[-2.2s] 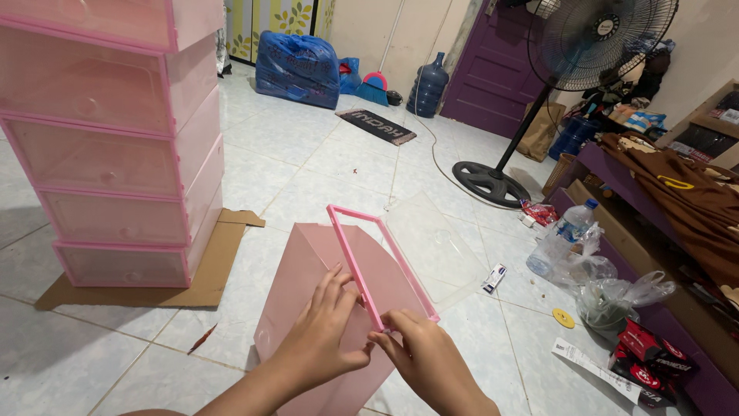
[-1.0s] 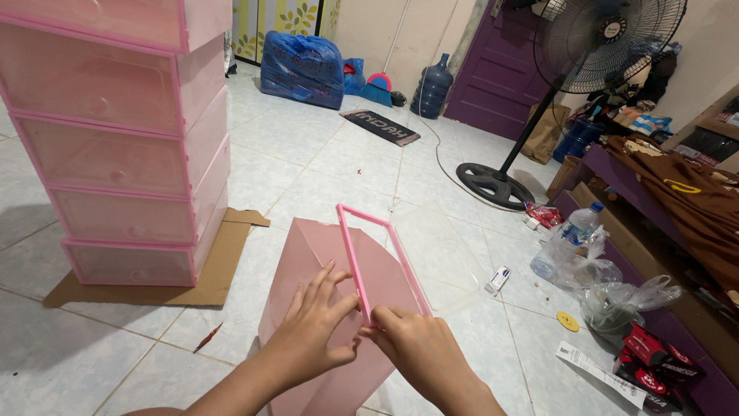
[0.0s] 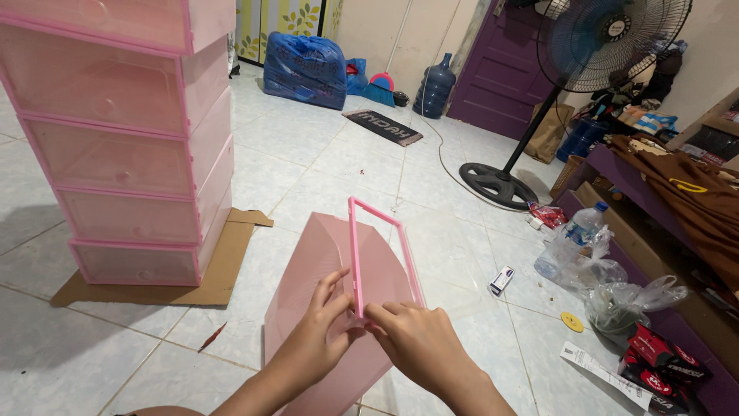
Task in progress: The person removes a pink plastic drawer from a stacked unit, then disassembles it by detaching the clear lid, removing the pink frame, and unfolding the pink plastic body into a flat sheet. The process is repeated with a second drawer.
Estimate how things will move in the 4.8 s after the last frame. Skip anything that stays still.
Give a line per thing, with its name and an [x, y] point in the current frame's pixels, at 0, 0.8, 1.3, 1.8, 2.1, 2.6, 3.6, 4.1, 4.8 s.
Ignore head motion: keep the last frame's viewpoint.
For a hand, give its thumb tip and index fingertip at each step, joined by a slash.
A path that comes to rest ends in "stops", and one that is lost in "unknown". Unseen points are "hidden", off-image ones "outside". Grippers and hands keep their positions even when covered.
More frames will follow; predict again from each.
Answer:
pink frame with clear hinged lid: [383, 262] [374, 257] [342, 268] [333, 267] [337, 262] [339, 262] [335, 257] [338, 244] [349, 282]
pink foldable plastic drawer body: [331, 303] [330, 301] [317, 303] [318, 300] [319, 302] [318, 300] [313, 300] [333, 307] [335, 308]
left hand: [361, 333]/[363, 308] [353, 324]/[354, 284] [392, 322]/[384, 314] [383, 329]/[369, 323] [379, 329]/[368, 323] [379, 328]/[368, 324] [375, 322]/[362, 319] [380, 289]/[368, 287] [377, 325]/[375, 319]
right hand: [372, 329]/[374, 322] [377, 329]/[380, 312] [403, 322]/[403, 303] [385, 329]/[382, 325] [385, 329]/[379, 326] [385, 328]/[377, 327] [381, 323]/[374, 324] [390, 324]/[387, 317] [412, 312]/[395, 306]

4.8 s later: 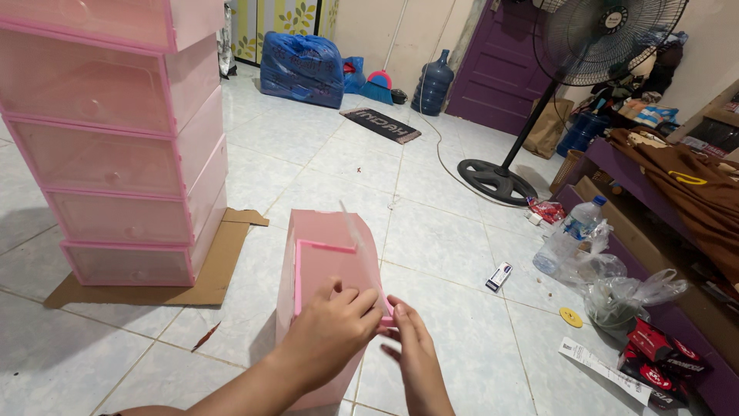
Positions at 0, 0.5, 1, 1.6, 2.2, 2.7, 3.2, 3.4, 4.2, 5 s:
pink frame with clear hinged lid: [338, 283] [336, 290] [339, 290] [345, 251] [438, 288] [475, 296] [425, 302] [433, 323] [425, 358] [425, 358]
left hand: [366, 326]/[364, 320] [364, 354]/[367, 330] [284, 294]/[279, 286] [302, 276]/[304, 253] [383, 307]/[391, 301] [440, 307]/[439, 301] [411, 315]/[401, 307] [407, 344]/[391, 316] [403, 324]/[403, 304] [320, 313]/[317, 302]
right hand: [403, 311]/[387, 306] [385, 315]/[361, 337] [383, 324]/[365, 341] [386, 318]/[366, 329] [451, 321]/[439, 314] [485, 319]/[478, 313] [449, 335]/[441, 342] [454, 347]/[449, 352] [446, 369]/[471, 373] [332, 350]/[342, 295]

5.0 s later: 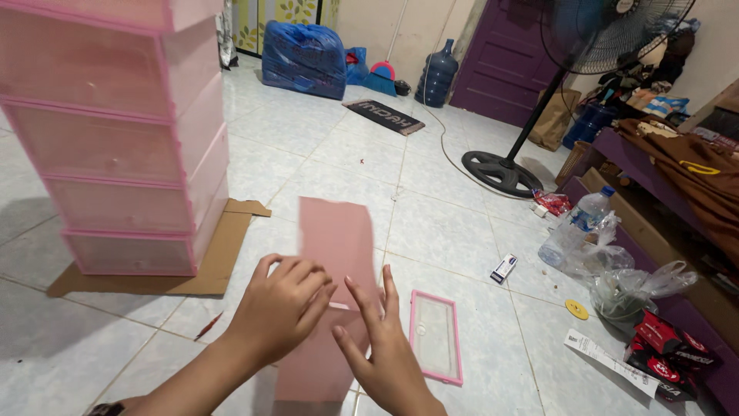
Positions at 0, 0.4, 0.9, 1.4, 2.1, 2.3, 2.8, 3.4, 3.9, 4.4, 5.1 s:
pink foldable plastic drawer body: [328, 303] [332, 308] [348, 301] [366, 293] [380, 290] [380, 290] [364, 287] [328, 300] [325, 302] [333, 311] [342, 310]
left hand: [326, 295]/[323, 285] [285, 304]/[289, 280] [311, 319]/[317, 282] [253, 274]/[256, 274] [290, 279]/[277, 241] [309, 290]/[294, 239] [346, 357]/[355, 264] [336, 340]/[377, 304] [340, 346]/[381, 316] [353, 371]/[379, 331] [311, 350]/[305, 266]
right hand: [338, 332]/[348, 279] [367, 324]/[373, 313] [412, 301]/[416, 296] [457, 294]/[456, 295] [470, 320]/[461, 313] [470, 328]/[458, 323] [457, 338]/[440, 331] [405, 336]/[380, 339] [408, 320]/[395, 375] [393, 320]/[417, 304] [400, 315]/[419, 302]

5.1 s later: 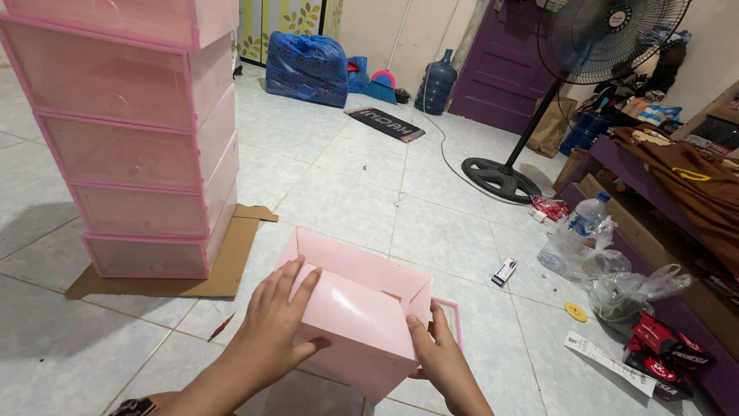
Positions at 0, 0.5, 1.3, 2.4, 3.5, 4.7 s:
pink foldable plastic drawer body: [352, 310] [354, 313] [368, 319] [369, 318] [381, 319] [374, 321]
left hand: [327, 344]/[321, 267] [318, 286]/[314, 264] [308, 286]/[318, 291] [278, 287]/[313, 311] [327, 304]/[337, 292] [316, 288]/[312, 266]
right hand: [409, 312]/[425, 300] [415, 307]/[430, 301] [431, 309]/[439, 304] [418, 319]/[456, 278] [439, 281]/[433, 274] [397, 314]/[434, 269]

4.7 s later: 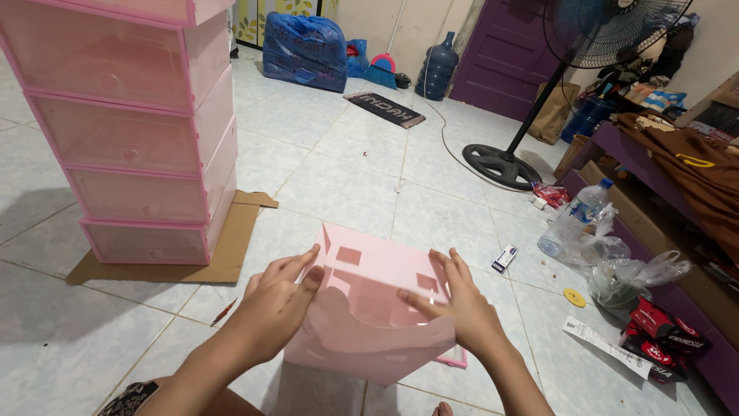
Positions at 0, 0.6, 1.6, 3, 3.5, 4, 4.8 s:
pink foldable plastic drawer body: [375, 307] [375, 306] [371, 313] [385, 314] [395, 320] [377, 307] [373, 312]
left hand: [317, 273]/[312, 252] [308, 271]/[310, 290] [332, 293]/[314, 247] [340, 302]/[321, 249] [348, 303]/[336, 252] [308, 280]/[307, 250] [315, 284]/[311, 259]
right hand: [399, 299]/[436, 255] [435, 256]/[444, 277] [402, 298]/[440, 257] [438, 301]/[460, 278] [458, 297]/[464, 283] [473, 288]/[457, 313] [431, 315]/[419, 310]

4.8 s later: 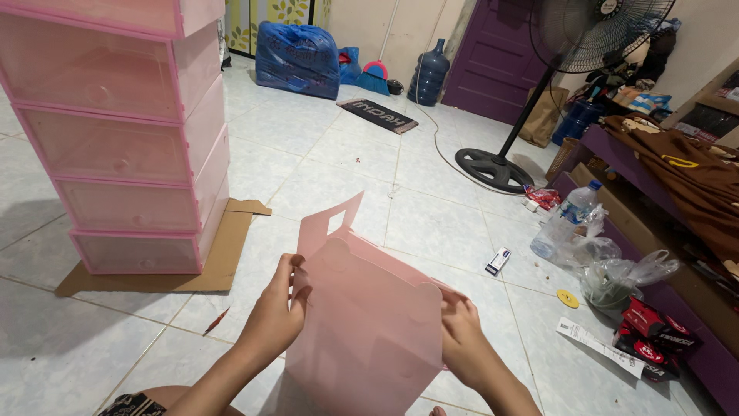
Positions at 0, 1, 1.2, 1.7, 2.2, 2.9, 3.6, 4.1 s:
pink foldable plastic drawer body: [365, 318] [378, 318] [371, 320] [360, 312] [356, 304] [353, 295] [370, 315] [378, 302]
left hand: [307, 291]/[302, 266] [305, 290]/[302, 267] [295, 280]/[293, 261] [284, 273]/[272, 236] [299, 312]/[288, 280] [298, 281]/[283, 273] [328, 314]/[313, 293] [323, 314]/[306, 300]
right hand: [423, 320]/[411, 316] [456, 327]/[466, 325] [460, 315]/[477, 311] [408, 340]/[488, 276] [416, 323]/[466, 292] [419, 313]/[445, 306] [415, 323]/[409, 324] [421, 314]/[417, 313]

